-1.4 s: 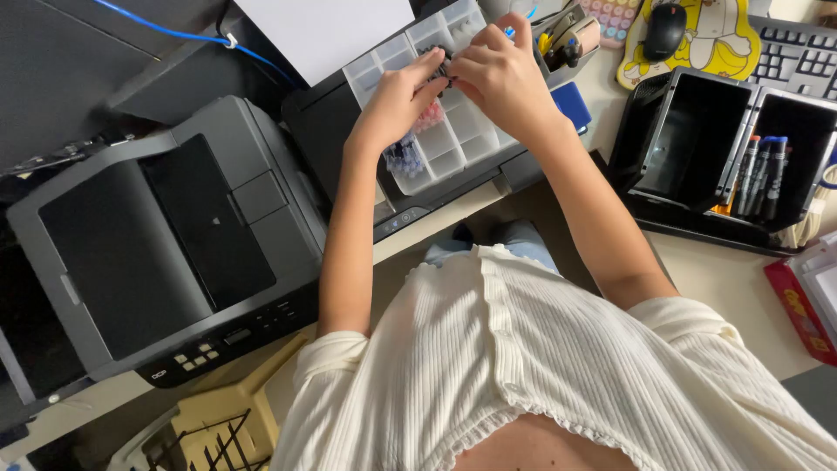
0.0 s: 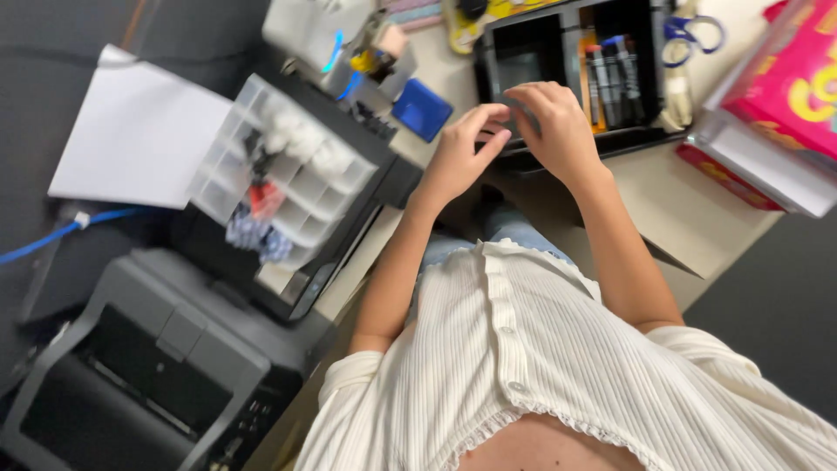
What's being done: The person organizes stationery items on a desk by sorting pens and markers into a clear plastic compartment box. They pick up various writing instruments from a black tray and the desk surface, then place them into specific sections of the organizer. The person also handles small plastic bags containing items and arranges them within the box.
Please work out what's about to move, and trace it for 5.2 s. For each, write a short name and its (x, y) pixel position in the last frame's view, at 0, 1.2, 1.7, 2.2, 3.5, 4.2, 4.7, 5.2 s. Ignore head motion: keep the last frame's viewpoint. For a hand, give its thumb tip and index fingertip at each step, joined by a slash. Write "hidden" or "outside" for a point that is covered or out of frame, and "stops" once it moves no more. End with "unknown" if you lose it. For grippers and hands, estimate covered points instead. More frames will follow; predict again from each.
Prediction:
bunch of black markers with colored caps: (612, 82) (611, 49) (619, 47) (632, 44) (433, 186) (374, 232) (362, 223) (356, 218)
left hand: (506, 134)/(505, 111) (637, 46)/(585, 59) (629, 51)/(624, 51) (646, 61)/(615, 51) (450, 166)/(430, 151) (385, 215)/(373, 199) (361, 206)/(369, 195) (355, 204)/(358, 187)
right hand: (518, 115)/(510, 93) (589, 63)/(632, 39) (609, 65)/(634, 29) (623, 58)/(655, 20) (410, 185)/(398, 135) (326, 207)/(323, 194) (317, 179)/(314, 173) (331, 181)/(329, 167)

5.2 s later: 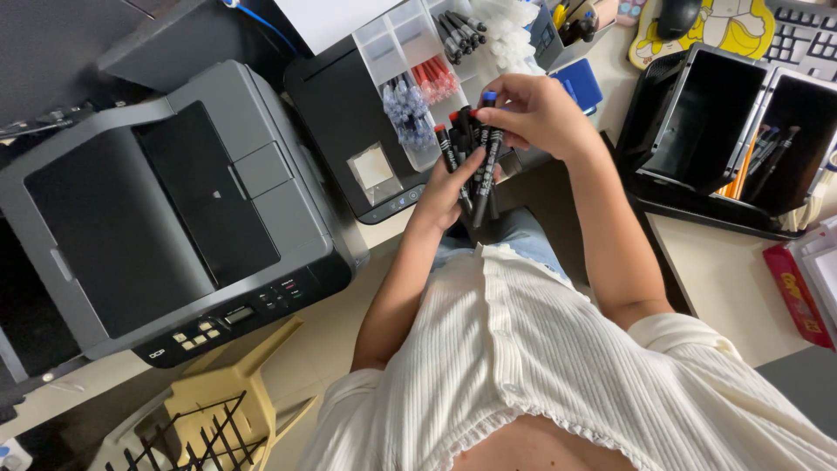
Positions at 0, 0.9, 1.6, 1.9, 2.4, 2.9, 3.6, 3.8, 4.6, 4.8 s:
bunch of black markers with colored caps: (471, 166) (442, 177) (461, 175) (466, 177) (453, 175) (399, 169) (450, 155) (511, 145) (799, 176) (776, 159)
left hand: (479, 152)/(484, 140) (463, 159)/(453, 137) (465, 158)/(468, 140) (477, 167)/(473, 137) (463, 164)/(458, 135) (395, 163)/(385, 129) (476, 158)/(460, 138) (537, 157)/(520, 133) (791, 212)/(760, 166) (764, 209)/(752, 167)
right hand: (482, 117)/(484, 104) (547, 73)/(550, 57) (451, 136)/(441, 111) (452, 114)/(441, 76) (432, 125)/(418, 101) (498, 88)/(490, 69) (465, 207)/(465, 115) (506, 200)/(535, 113) (756, 193)/(822, 175) (750, 177)/(807, 160)

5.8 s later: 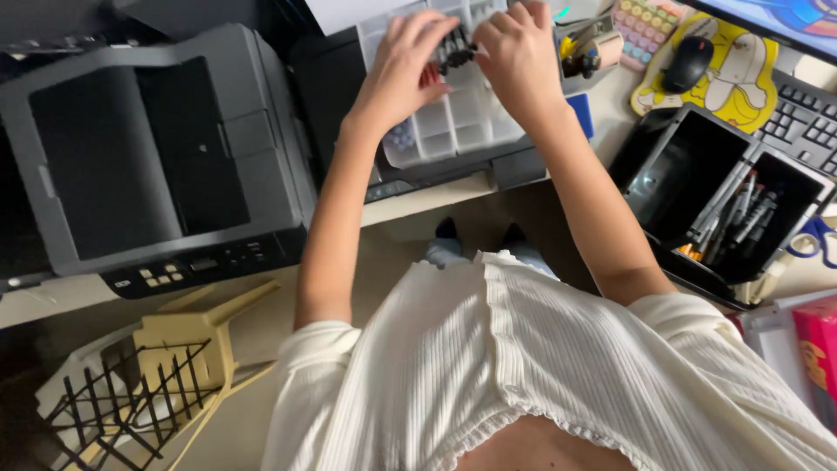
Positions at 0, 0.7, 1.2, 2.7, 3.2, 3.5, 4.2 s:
bunch of black pens: (454, 50) (459, 25) (361, 31) (369, 54) (384, 55) (390, 56) (413, 45)
left hand: (449, 91)/(456, 22) (477, 31)/(475, 20) (389, 34)/(381, 23) (400, 71)/(399, 16) (418, 87)/outside (421, 68)/(420, 36) (464, 53)/(467, 36)
right hand: (477, 60)/(481, 42) (484, 57)/(492, 42) (423, 52)/(423, 35) (378, 66)/(364, 43) (429, 31)/(421, 27) (421, 50)/(419, 43) (535, 44)/(530, 27)

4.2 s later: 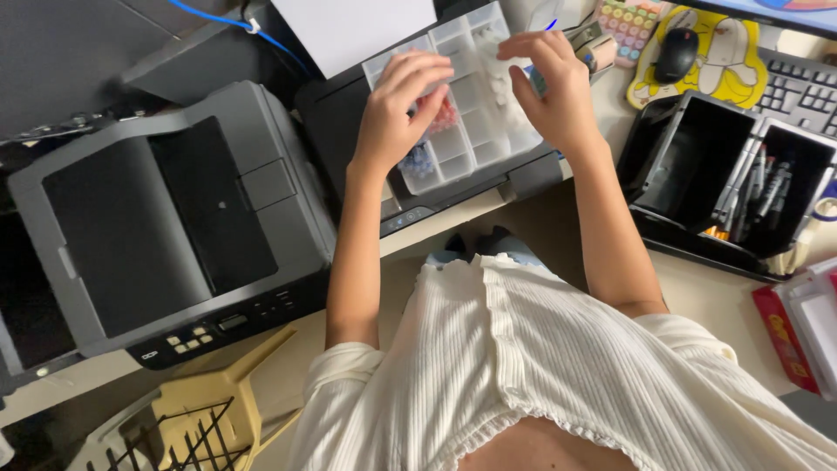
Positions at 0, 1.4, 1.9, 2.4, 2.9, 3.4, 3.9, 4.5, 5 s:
bunch of red pens: (441, 114) hidden (430, 125) (431, 117) (440, 134) (433, 74) (434, 49) (438, 69) (444, 84)
left hand: (447, 90)/(447, 73) (438, 149)/(421, 112) (437, 151)/(421, 110) (444, 148)/(418, 91) (444, 114)/(432, 70) (447, 83)/(448, 71) (440, 76)/(439, 53) (429, 97)/(436, 66) (452, 85)/(443, 32)
right hand: (515, 71)/(508, 58) (429, 135)/(423, 115) (426, 126)/(424, 110) (427, 125)/(430, 111) (434, 156)/(439, 137) (425, 107)/(423, 54) (423, 63)/(422, 48) (430, 80)/(431, 66) (433, 102)/(431, 35)

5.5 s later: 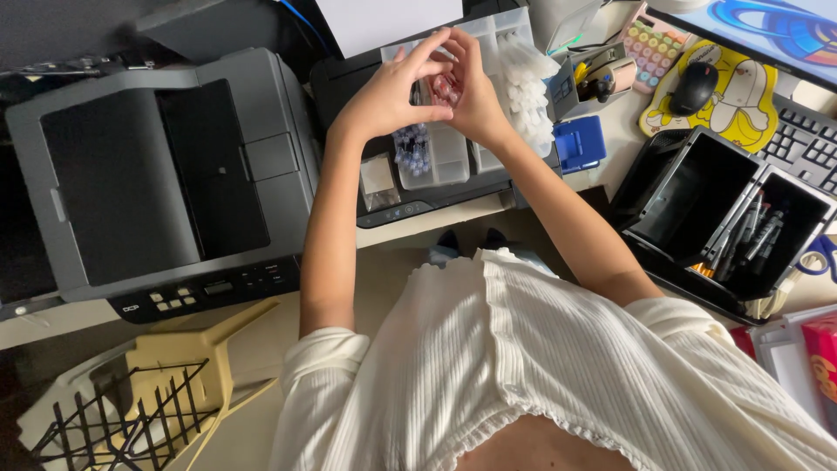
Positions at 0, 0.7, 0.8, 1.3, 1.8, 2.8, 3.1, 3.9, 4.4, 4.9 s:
bunch of red pens: (445, 89) (443, 84) (451, 75) (476, 173) (415, 212) (410, 186) (415, 174) stops
left hand: (450, 119)/(446, 29) (385, 90)/(397, 69) (389, 96)/(398, 69) (360, 132)/(371, 89) (411, 190)/(387, 145) (425, 173)/(386, 135) (427, 172)/(392, 134) (425, 206)/(389, 137) (430, 199)/(410, 175) (428, 194)/(414, 185)
right hand: (421, 108)/(446, 32) (425, 88)/(429, 80) (432, 79)/(437, 70) (456, 186)/(463, 177) (407, 230)/(405, 218) (402, 236)/(396, 207) (412, 207)/(403, 193) (427, 190)/(427, 173) (433, 188)/(429, 180) (425, 200)/(426, 190)

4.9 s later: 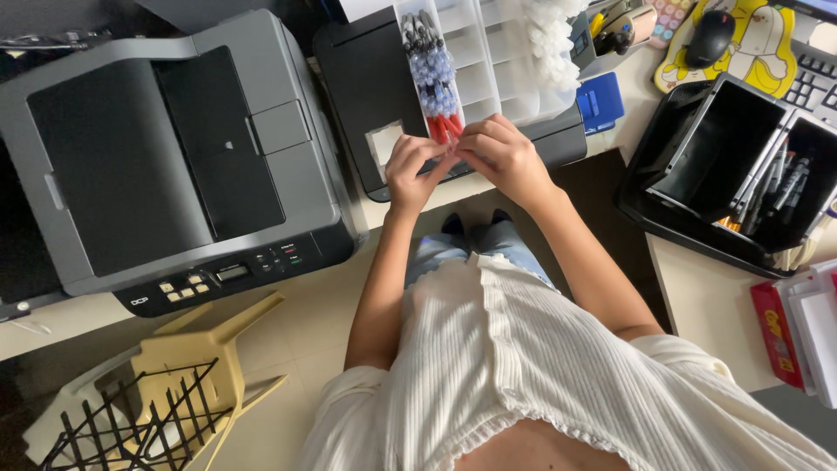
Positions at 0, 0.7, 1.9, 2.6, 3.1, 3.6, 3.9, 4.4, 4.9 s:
bunch of red pens: (445, 133) (451, 129) (450, 129) (450, 130) (440, 128) (431, 131) (439, 142) (439, 138) (468, 137)
left hand: (459, 155)/(446, 145) (469, 165)/(451, 155) (466, 157)/(451, 145) (465, 161)/(451, 146) (457, 146)/(416, 94) (435, 136)/(400, 101) (429, 150)/(402, 106) (425, 148)/(404, 104) (461, 120)/(419, 84)
right hand: (460, 159)/(461, 147) (464, 155)/(464, 143) (461, 161)/(465, 141) (464, 145)/(466, 117) (456, 136)/(466, 116) (442, 145)/(450, 128) (457, 158)/(457, 135) (454, 155)/(456, 120) (525, 119)/(521, 97)

